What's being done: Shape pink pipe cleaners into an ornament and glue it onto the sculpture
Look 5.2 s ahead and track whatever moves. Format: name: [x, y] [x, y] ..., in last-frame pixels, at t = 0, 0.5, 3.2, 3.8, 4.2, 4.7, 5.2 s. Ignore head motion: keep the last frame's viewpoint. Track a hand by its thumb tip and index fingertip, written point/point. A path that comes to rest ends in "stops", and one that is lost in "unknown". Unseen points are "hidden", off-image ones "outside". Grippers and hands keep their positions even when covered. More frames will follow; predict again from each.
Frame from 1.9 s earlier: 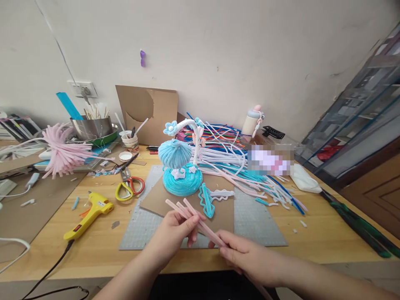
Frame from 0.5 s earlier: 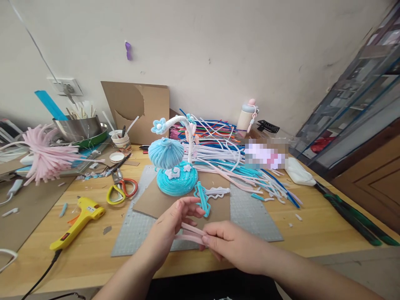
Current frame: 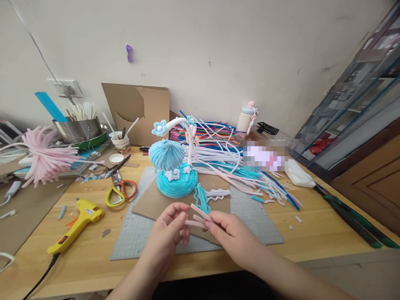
few pink pipe cleaners: [201, 219] [229, 263] [188, 206] [129, 245] [124, 249] [161, 226] [196, 211]
large tied bundle of pink pipe cleaners: [46, 155] [46, 155] [66, 172] [108, 206] [108, 207] [48, 181] [47, 179]
left hand: [186, 210]/[188, 209] [213, 256]/[211, 258] [85, 201]/[55, 192] [126, 260]/[87, 243] [127, 263]/[87, 246] [62, 187]/[48, 188] [132, 179]/[126, 169]
right hand: [205, 223]/[206, 236] [235, 195]/[230, 199] [186, 213]/[186, 228] [118, 238]/[119, 251] [111, 241]/[114, 255] [157, 235]/[153, 250] [192, 211]/[189, 229]

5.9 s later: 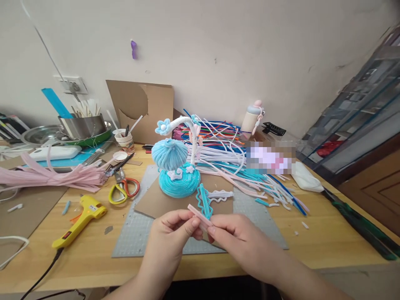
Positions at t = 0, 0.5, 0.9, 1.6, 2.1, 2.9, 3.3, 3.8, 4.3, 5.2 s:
few pink pipe cleaners: [204, 221] [199, 226] [202, 224] [206, 224] [225, 217] [224, 214] [222, 219] [214, 275] [202, 237] [201, 249]
left hand: [201, 217]/[202, 223] [196, 220]/[198, 226] [183, 212]/[186, 216] [205, 237]/[204, 242] [209, 228]/[215, 240] [211, 225]/[207, 208] [202, 233]/[204, 245] [177, 219]/[180, 219] [195, 219]/[203, 207] [201, 223]/[208, 227]
right hand: [208, 225]/[218, 249] [205, 229]/[206, 250] [209, 226]/[210, 247] [212, 227]/[213, 242] [210, 234]/[201, 213] [209, 212]/[200, 212] [234, 201]/[225, 209] [248, 282]/[229, 299] [204, 248]/[210, 281] [202, 241]/[213, 264]

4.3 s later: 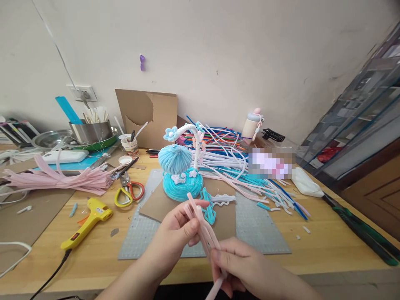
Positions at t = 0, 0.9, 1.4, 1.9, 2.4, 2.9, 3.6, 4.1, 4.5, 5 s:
few pink pipe cleaners: [208, 237] [207, 248] [208, 248] [202, 248] [205, 256] [204, 251] [206, 250] [207, 248] stops
left hand: [202, 218]/[208, 209] [206, 223]/[213, 228] [205, 227]/[214, 232] [209, 227]/[219, 250] [205, 227]/[229, 233] [203, 226]/[226, 228] [205, 244]/[206, 233] [202, 244]/[210, 242] [208, 237]/[206, 235] [206, 237]/[207, 234]
right hand: [209, 248]/[216, 280] [208, 241]/[218, 263] [209, 245]/[215, 264] [208, 243]/[208, 245] [203, 240]/[195, 253] [202, 239]/[200, 260] [209, 243]/[214, 263] [212, 237]/[209, 262] [210, 238]/[213, 256] [210, 237]/[209, 259]

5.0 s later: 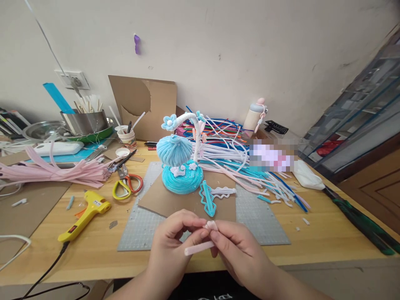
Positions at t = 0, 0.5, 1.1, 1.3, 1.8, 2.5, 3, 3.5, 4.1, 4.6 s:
few pink pipe cleaners: [207, 240] [206, 243] [208, 247] [208, 245] [209, 237] [200, 217] [193, 214] [190, 217] [189, 226] [180, 217]
left hand: [206, 230]/[208, 228] [208, 230]/[208, 231] [212, 235]/[210, 232] [212, 233]/[208, 233] [201, 218]/[200, 223] [174, 197]/[175, 199] [150, 201]/[151, 197] [148, 205]/[150, 202] [144, 204]/[146, 201] [131, 201]/[132, 197]
right hand: [211, 231]/[209, 252] [210, 232]/[214, 255] [210, 238]/[218, 262] [211, 240]/[214, 256] [209, 237]/[207, 243] [215, 242]/[207, 250] [232, 226]/[224, 236] [226, 224]/[223, 230] [232, 250]/[233, 262] [238, 248]/[241, 260]

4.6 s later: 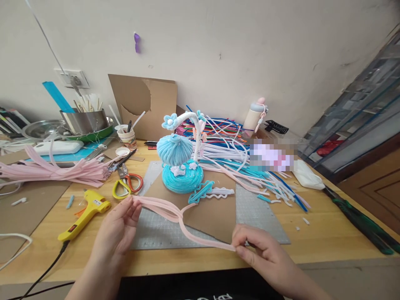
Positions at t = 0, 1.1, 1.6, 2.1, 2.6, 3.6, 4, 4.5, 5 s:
few pink pipe cleaners: [181, 217] [232, 265] [209, 220] [212, 244] [208, 239] [212, 239] [213, 239] [211, 208] [207, 201]
right hand: [238, 248]/[242, 259] [226, 207]/[225, 209] [254, 185]/[259, 185] [211, 225]/[210, 235] [208, 229]/[206, 239] [214, 220]/[215, 234] [213, 220]/[215, 236] [269, 187]/[268, 194] [263, 184]/[268, 188]

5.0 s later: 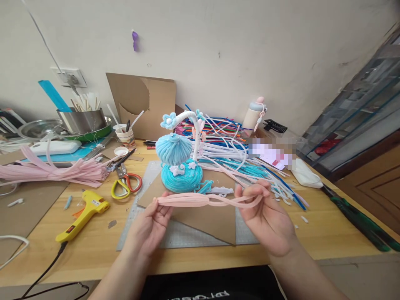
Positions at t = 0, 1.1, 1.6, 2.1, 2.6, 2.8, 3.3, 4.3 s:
few pink pipe cleaners: [206, 200] [204, 237] [202, 212] [206, 236] [216, 223] [212, 218] [217, 225] [218, 223]
left hand: [159, 201]/[162, 196] [145, 218]/[134, 230] [151, 215]/[149, 212] [160, 209]/[164, 199] [201, 223]/[201, 244] [197, 223]/[197, 244] [203, 234]/[201, 258] [202, 229]/[201, 248]
right hand: [262, 183]/[267, 186] [254, 207]/[264, 209] [249, 193]/[256, 194] [265, 178]/[271, 185] [258, 181]/[256, 179] [261, 192]/[247, 176] [232, 208]/[223, 211] [241, 201]/[238, 206]

